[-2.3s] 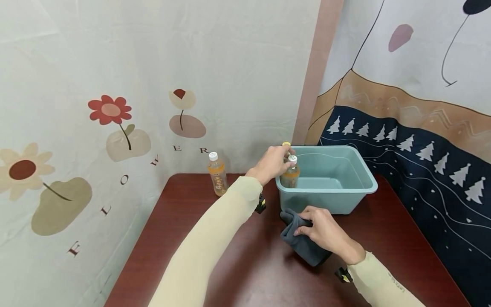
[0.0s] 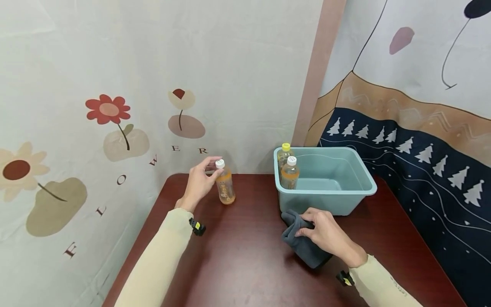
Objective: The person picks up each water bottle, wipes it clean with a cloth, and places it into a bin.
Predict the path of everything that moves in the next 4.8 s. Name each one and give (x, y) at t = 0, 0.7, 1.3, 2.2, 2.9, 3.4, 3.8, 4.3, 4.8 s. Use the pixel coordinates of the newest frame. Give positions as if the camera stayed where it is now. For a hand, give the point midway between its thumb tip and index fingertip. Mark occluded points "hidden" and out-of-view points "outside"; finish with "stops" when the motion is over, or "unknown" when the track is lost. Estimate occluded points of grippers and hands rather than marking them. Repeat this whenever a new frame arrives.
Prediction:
white-capped bottle of amber tea: (224, 183) (239, 197) (251, 206) (265, 226) (265, 229) (264, 225) (265, 224) (264, 224) (260, 223)
dark gray cloth: (303, 243) (302, 243) (295, 234) (284, 224) (278, 226) (281, 233) (283, 247) (283, 248) (280, 233)
left hand: (216, 164) (230, 177) (246, 187) (262, 205) stops
right hand: (288, 229) (286, 230) (283, 223) (273, 209) (265, 211) (268, 219) (271, 231) (271, 229) (266, 217)

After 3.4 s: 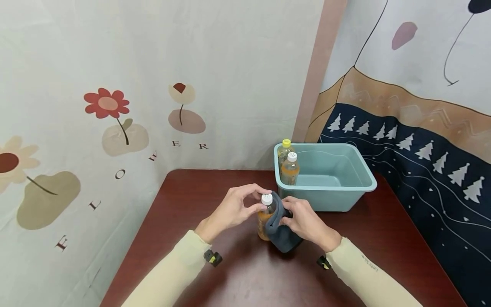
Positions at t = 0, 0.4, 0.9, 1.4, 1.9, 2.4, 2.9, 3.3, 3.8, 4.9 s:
dark gray cloth: (281, 229) (283, 244) (283, 244) (280, 229) (277, 225) (280, 230) (283, 247) (283, 248) (281, 236) (277, 225)
right hand: (268, 215) (271, 227) (271, 225) (266, 213) (262, 211) (268, 217) (273, 231) (272, 229) (269, 219) (262, 211)

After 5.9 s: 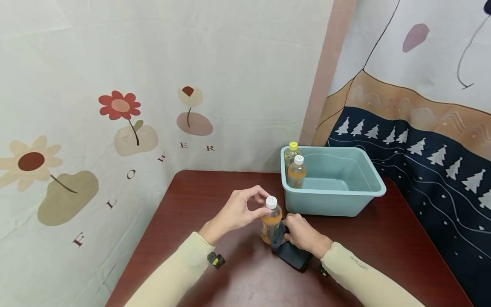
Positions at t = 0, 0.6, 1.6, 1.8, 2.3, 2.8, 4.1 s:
dark gray cloth: (288, 251) (288, 245) (285, 230) (288, 229) (290, 227) (284, 227) (288, 237)
right hand: (277, 234) (274, 227) (271, 213) (273, 214) (278, 212) (269, 213) (273, 221)

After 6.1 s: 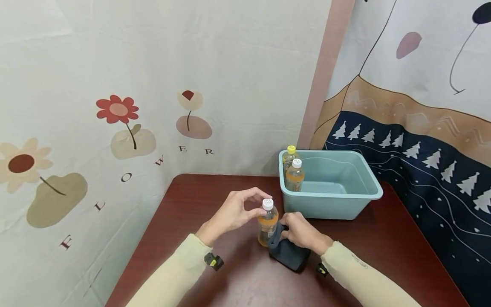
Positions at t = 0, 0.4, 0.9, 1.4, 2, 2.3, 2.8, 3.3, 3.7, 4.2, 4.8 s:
dark gray cloth: (286, 251) (288, 237) (284, 230) (286, 236) (286, 252) (287, 252) (285, 242) (283, 231) (293, 233) (296, 234) (285, 231)
right hand: (272, 234) (270, 220) (268, 214) (271, 219) (273, 236) (274, 237) (273, 225) (268, 213) (281, 217) (284, 219) (272, 214)

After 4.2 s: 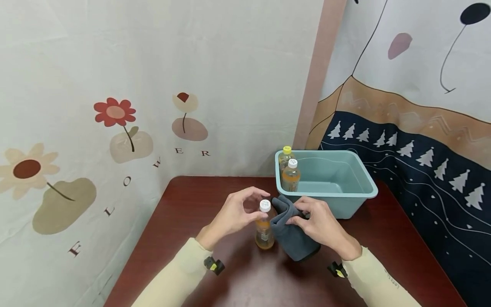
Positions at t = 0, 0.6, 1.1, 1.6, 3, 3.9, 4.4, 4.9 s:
dark gray cloth: (292, 233) (280, 230) (281, 237) (284, 255) (276, 233) (286, 238) (285, 248) (286, 250)
right hand: (279, 219) (267, 214) (270, 224) (272, 240) (262, 213) (268, 221) (267, 232) (268, 235)

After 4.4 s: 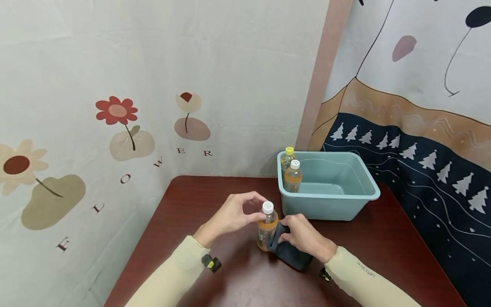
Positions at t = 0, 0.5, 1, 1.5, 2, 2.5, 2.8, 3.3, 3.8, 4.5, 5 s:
dark gray cloth: (288, 250) (289, 252) (290, 241) (286, 237) (289, 242) (286, 251) (286, 255) (286, 255) (287, 238) (291, 232) (290, 231)
right hand: (270, 234) (270, 236) (271, 220) (268, 219) (272, 223) (271, 234) (272, 238) (272, 236) (271, 219) (278, 218) (276, 213)

